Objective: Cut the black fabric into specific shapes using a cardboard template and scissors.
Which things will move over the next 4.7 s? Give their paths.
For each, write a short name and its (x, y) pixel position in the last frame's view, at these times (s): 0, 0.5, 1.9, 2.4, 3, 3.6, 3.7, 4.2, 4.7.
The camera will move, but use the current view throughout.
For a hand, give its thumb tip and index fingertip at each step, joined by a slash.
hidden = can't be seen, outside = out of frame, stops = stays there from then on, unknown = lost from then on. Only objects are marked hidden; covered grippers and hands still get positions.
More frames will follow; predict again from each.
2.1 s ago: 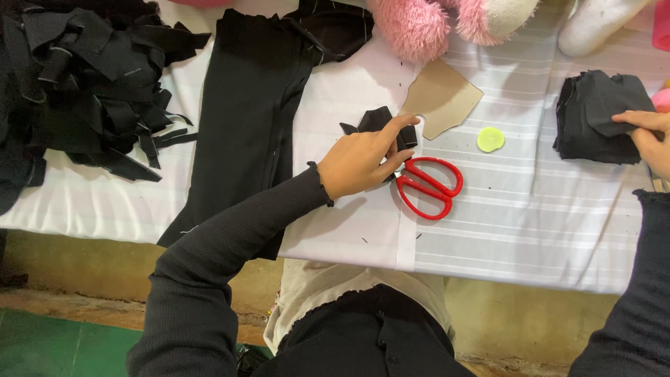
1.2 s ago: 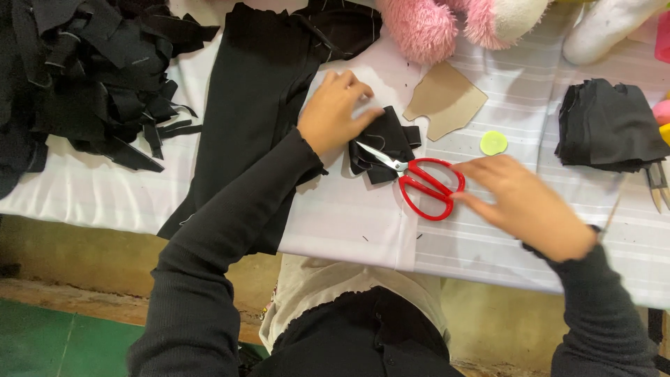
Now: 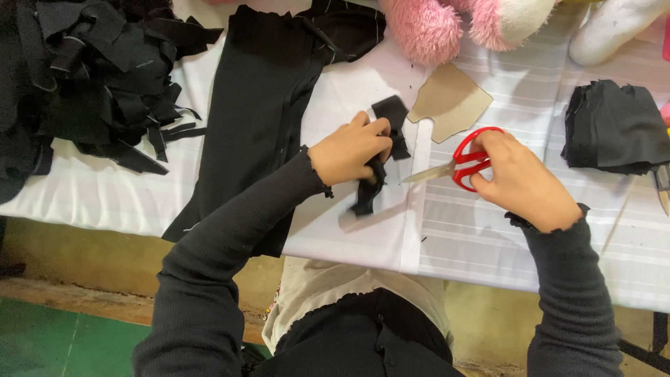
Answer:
red-handled scissors: (461, 165) (452, 144) (478, 133) (508, 127) (480, 138) (484, 135) (489, 135) (454, 158) (435, 173)
black fabric offcuts: (379, 152) (318, 90) hidden hidden hidden hidden hidden hidden hidden
chalk-marked black fabric piece: (348, 29) (348, 29) (395, 60) (425, 146) (410, 147) (415, 151) (417, 154) (396, 119) (385, 114)
left hand: (366, 184)/(378, 159) (278, 86)/(286, 73) (382, 28)/(382, 36) (409, 107)/(413, 109) (389, 102)/(395, 107) (424, 149)/(438, 139) (424, 162)/(437, 150) (408, 120)/(402, 70) (400, 110)/(388, 54)
right hand: (475, 177)/(471, 157) (454, 154)/(459, 139) (474, 138)/(451, 148) (459, 143)/(464, 128) (431, 163)/(445, 139) (441, 163)/(461, 145) (443, 160)/(463, 143) (465, 166)/(425, 164) (445, 178)/(417, 198)

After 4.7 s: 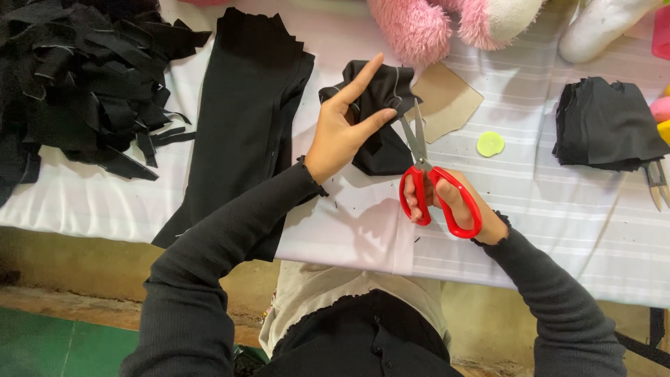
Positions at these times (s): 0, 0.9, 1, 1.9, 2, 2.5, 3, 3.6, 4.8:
chalk-marked black fabric piece: (377, 115) (385, 112) (384, 110) (387, 114) (387, 114) (390, 117) (391, 117) hidden (388, 114)
left hand: (392, 111)/(379, 55) (400, 122)/(379, 56) (399, 122)/(377, 54) (405, 133)/(388, 62) (405, 132)/(388, 62) (407, 137)/(392, 66) (407, 138)/(392, 66) unknown
right hand: (438, 179)/(411, 199) (435, 174)/(419, 198) (442, 180)/(414, 201) (435, 179)/(420, 207) (434, 178)/(421, 207) (439, 183)/(417, 207) (435, 181)/(420, 206) (431, 178)/(423, 206) (428, 175)/(426, 208)

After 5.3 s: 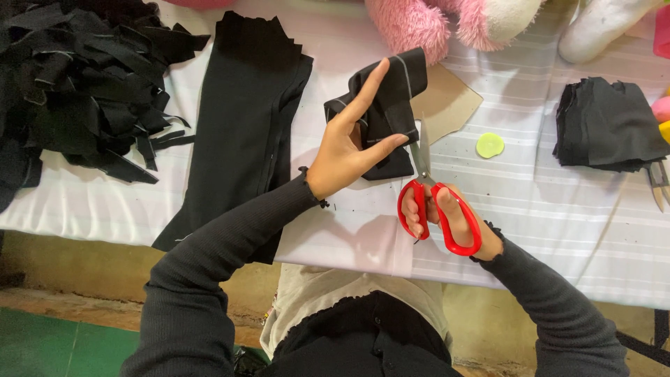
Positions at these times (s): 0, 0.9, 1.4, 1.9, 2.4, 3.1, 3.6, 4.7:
red-handled scissors: (429, 187) (438, 182) (440, 179) (440, 178) (436, 177) (433, 184) stops
chalk-marked black fabric piece: (383, 111) (399, 128) (399, 127) (398, 127) (393, 126) (400, 134) (399, 133) (393, 128)
left hand: (405, 138)/(384, 66) (419, 172)/(418, 102) (419, 170)/(415, 101) (420, 170)/(415, 99) (417, 161)/(412, 97) (409, 151)/(412, 100) (407, 155)/(412, 102) (404, 139)/(401, 89)
right hand: (443, 188)/(417, 218) (449, 180)/(414, 204) (448, 174)/(421, 208) (444, 169)/(426, 209) (442, 168)/(425, 209) (445, 182)/(415, 214) (440, 180)/(419, 214) (432, 177)/(419, 214)

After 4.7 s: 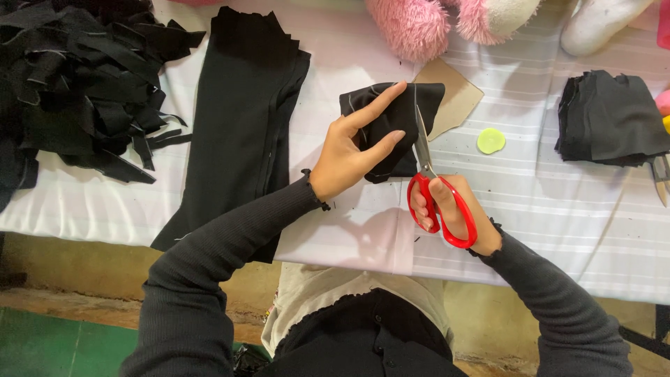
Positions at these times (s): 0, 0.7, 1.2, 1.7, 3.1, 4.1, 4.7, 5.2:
chalk-marked black fabric piece: (392, 124) (391, 122) (390, 120) (401, 136) (400, 138) (388, 145) stops
left hand: (404, 135)/(400, 84) (404, 135)/(396, 80) (402, 135)/(393, 78) (414, 157)/(411, 98) (415, 156)/(409, 98) (389, 146)/(413, 101) (385, 156)/(415, 101) (387, 152)/(411, 88)
right hand: (432, 173)/(419, 211) (426, 171)/(423, 210) (426, 172)/(423, 210) (447, 178)/(417, 211) (441, 163)/(426, 208) (435, 186)/(412, 217) (434, 181)/(422, 219) (431, 175)/(429, 218)

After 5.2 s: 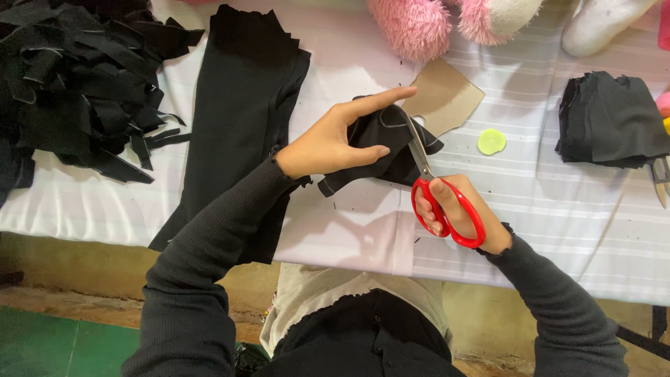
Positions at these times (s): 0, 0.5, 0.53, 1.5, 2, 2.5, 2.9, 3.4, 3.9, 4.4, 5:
red-handled scissors: (431, 183) (436, 191) (435, 192) (431, 211) (431, 210) (431, 208) (434, 203) (434, 198) (435, 190) stops
chalk-marked black fabric piece: (383, 145) (379, 145) (377, 147) (371, 171) (372, 166) (372, 161) (371, 156) (373, 151) (380, 143) (382, 142) (389, 137)
left hand: (387, 150)/(411, 86) (378, 154)/(412, 96) (376, 157)/(413, 102) (363, 192)/(412, 157) (364, 193)/(404, 169) (365, 192)/(405, 164) (367, 185)/(409, 151) (374, 179)/(411, 137) (388, 171)/(417, 115) (392, 168)/(417, 108) (394, 140)/(411, 99)
right hand: (431, 174)/(428, 217) (442, 195)/(429, 222) (440, 201)/(428, 224) (424, 224)/(435, 237) (422, 221)/(441, 237) (419, 217)/(443, 235) (421, 209)/(445, 232) (422, 200)/(445, 228) (429, 187)/(445, 224) stops

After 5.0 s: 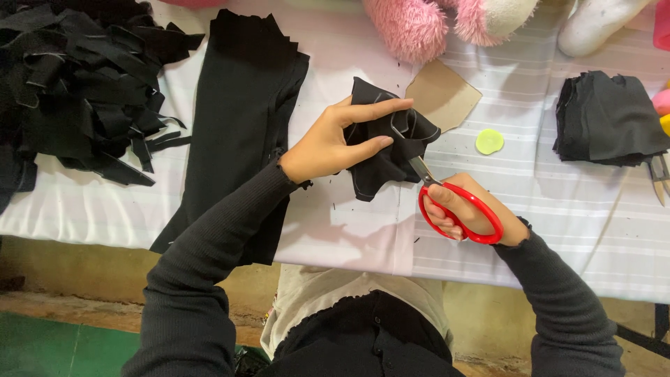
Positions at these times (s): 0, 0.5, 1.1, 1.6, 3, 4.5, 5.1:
chalk-marked black fabric piece: (387, 137) (387, 138) (399, 145) (400, 146) (395, 137) (395, 135) (391, 127)
left hand: (392, 140)/(408, 99) (391, 143)/(408, 101) (408, 159)/(416, 96) (408, 163)/(416, 99) (400, 142)/(406, 90) (406, 148)/(399, 88) (401, 139)/(395, 81)
right hand: (430, 183)/(444, 224) (427, 188)/(443, 224) (435, 194)/(424, 220) (430, 194)/(422, 219) (432, 189)/(432, 219) (438, 171)/(437, 214) (439, 179)/(435, 213)

